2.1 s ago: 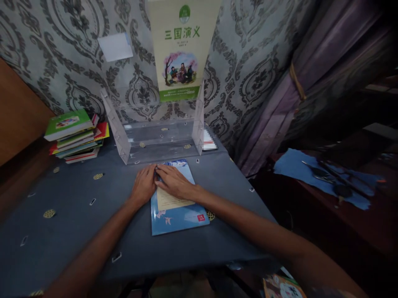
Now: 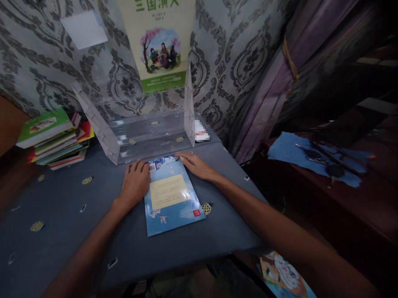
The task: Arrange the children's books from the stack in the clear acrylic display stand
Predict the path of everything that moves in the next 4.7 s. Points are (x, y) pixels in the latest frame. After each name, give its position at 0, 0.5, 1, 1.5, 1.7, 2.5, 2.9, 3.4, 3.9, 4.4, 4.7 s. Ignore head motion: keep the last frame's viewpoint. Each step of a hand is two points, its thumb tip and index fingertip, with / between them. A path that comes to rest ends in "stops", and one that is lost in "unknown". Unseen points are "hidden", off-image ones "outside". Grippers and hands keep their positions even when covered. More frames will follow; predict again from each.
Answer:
left hand: (149, 172)/(152, 167) (178, 169)/(182, 162) (179, 168)/(182, 163) (179, 170)/(183, 164) (179, 170)/(183, 165) (181, 175)/(184, 167) (181, 175)/(185, 166) (183, 180)/(188, 175) (187, 187)/(193, 182) (189, 189)/(193, 186) (188, 190)/(194, 186)
right hand: (179, 159)/(172, 156) (183, 159)/(174, 155) (184, 160)/(173, 156) (185, 162)/(173, 156) (187, 163)/(174, 157) (189, 165)/(174, 158) (197, 172)/(180, 164) (195, 172)/(179, 163) (192, 172)/(177, 167) (194, 177)/(180, 173) (195, 178)/(180, 174)

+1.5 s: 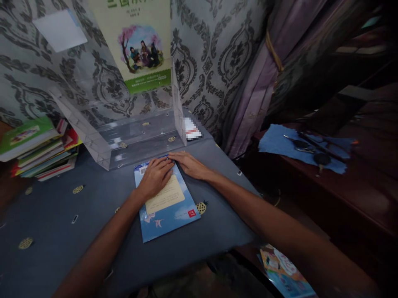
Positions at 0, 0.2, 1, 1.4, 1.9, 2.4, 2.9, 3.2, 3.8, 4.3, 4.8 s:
light blue Andersen fairy tales book: (165, 196) (165, 196) (164, 196) (164, 196) (163, 196) (164, 196) (164, 194) (163, 195) (163, 193) (163, 190) (161, 185)
left hand: (171, 171)/(176, 164) (172, 171)/(176, 165) (174, 176)/(177, 167) (175, 175)/(178, 166) (176, 180)/(181, 175) (181, 188)/(186, 182) (182, 190)/(187, 186) (182, 190)/(187, 186) (186, 205)/(190, 195) (190, 224)/(190, 191) (185, 212)/(185, 184)
right hand: (178, 162)/(165, 157) (180, 163)/(166, 158) (182, 165)/(166, 158) (190, 171)/(173, 165) (189, 171)/(172, 164) (186, 171)/(170, 167) (188, 177)/(173, 174) (188, 177)/(173, 175) (193, 187)/(177, 184) (193, 187)/(176, 182) (192, 180)/(175, 175)

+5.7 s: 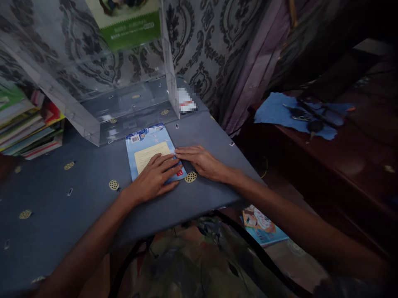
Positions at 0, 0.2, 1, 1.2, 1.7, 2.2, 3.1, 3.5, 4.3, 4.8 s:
left hand: (176, 181)/(182, 168) (177, 181)/(182, 168) (172, 191)/(182, 179) (173, 193)/(181, 178) (172, 197)/(179, 181) (170, 201)/(174, 185) (161, 204)/(161, 188) (157, 207)/(157, 191) (140, 213)/(143, 194) (130, 210)/(138, 195)
right hand: (189, 160)/(171, 157) (189, 161)/(171, 157) (201, 185)/(179, 177) (200, 187)/(179, 177) (196, 190)/(174, 179) (190, 190)/(170, 182) (176, 194)/(160, 188) (169, 198)/(153, 193) (160, 198)/(140, 195) (148, 196)/(133, 195)

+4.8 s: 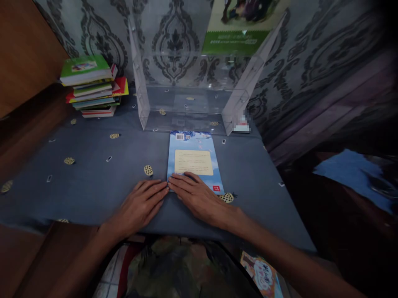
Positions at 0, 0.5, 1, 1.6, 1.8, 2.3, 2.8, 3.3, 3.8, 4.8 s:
light blue Andersen fairy tales book: (193, 161) (194, 162) (195, 162) (195, 164) (194, 165) (173, 166) (175, 157) (183, 159) (182, 159) (177, 159)
left hand: (162, 200)/(172, 190) (163, 192)/(171, 181) (168, 174)/(173, 164) (185, 193)/(194, 175) (179, 191)/(190, 177) (141, 171)/(157, 166) (195, 171)/(195, 160) (207, 170)/(205, 161) (205, 168)/(204, 162) (169, 191)/(173, 162)
right hand: (179, 195)/(165, 187) (177, 184)/(166, 178) (176, 161)/(166, 156) (189, 141)/(185, 136) (192, 142)/(189, 137) (200, 152)/(199, 148) (213, 147)/(205, 151) (219, 147)/(211, 156) (216, 161)/(208, 157) (216, 166)/(208, 164)

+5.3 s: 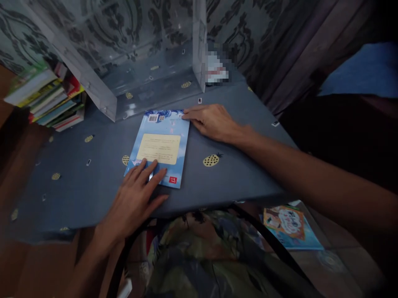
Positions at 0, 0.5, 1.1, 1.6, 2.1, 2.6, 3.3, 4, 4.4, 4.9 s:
light blue Andersen fairy tales book: (159, 147) (160, 147) (162, 146) (161, 146) (161, 146) (158, 148) (166, 149) (167, 118) (148, 114) (151, 146)
left hand: (164, 191)/(167, 169) (168, 184)/(171, 171) (165, 181)/(170, 172) (169, 185)/(170, 171) (151, 165)/(151, 153) (133, 149)/(134, 142) (139, 154)/(145, 141) (126, 115)/(130, 133) (108, 100)/(120, 109) (137, 121)/(132, 125)
right hand: (189, 119)/(180, 119) (176, 149)/(166, 152) (168, 169)/(167, 161) (171, 180)/(165, 165) (174, 185)/(167, 165) (171, 177)/(166, 162) (177, 137)/(172, 134) (206, 78)/(174, 115) (197, 99)/(180, 111) (182, 115)/(184, 121)

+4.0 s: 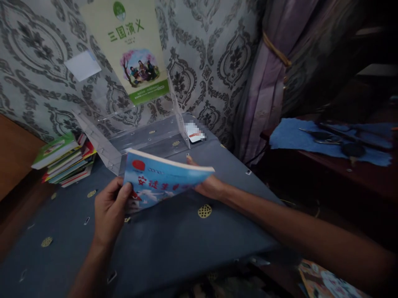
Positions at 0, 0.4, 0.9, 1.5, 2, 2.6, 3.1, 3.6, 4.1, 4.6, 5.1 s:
light blue Andersen fairy tales book: (160, 180) (147, 178) (148, 201) (150, 201) (148, 200) (149, 201) (150, 198) (150, 199) stops
left hand: (131, 182)/(131, 193) (119, 171)/(125, 173) (137, 178)/(133, 180) (167, 184)/(163, 181) (174, 186)/(169, 188) (171, 183)/(168, 188) (166, 203)/(168, 191) (144, 250)/(154, 223) (141, 243)/(151, 229) (141, 247)/(152, 230) (135, 207)/(137, 195)
right hand: (184, 153)/(166, 175) (179, 170)/(170, 174) (172, 175)/(174, 178) (186, 166)/(183, 160) (186, 168)/(180, 160) (187, 168)/(179, 159) (183, 175)/(175, 172) (171, 197)/(164, 196) (165, 214)/(157, 213) (161, 249)/(147, 243) (166, 209)/(167, 207)

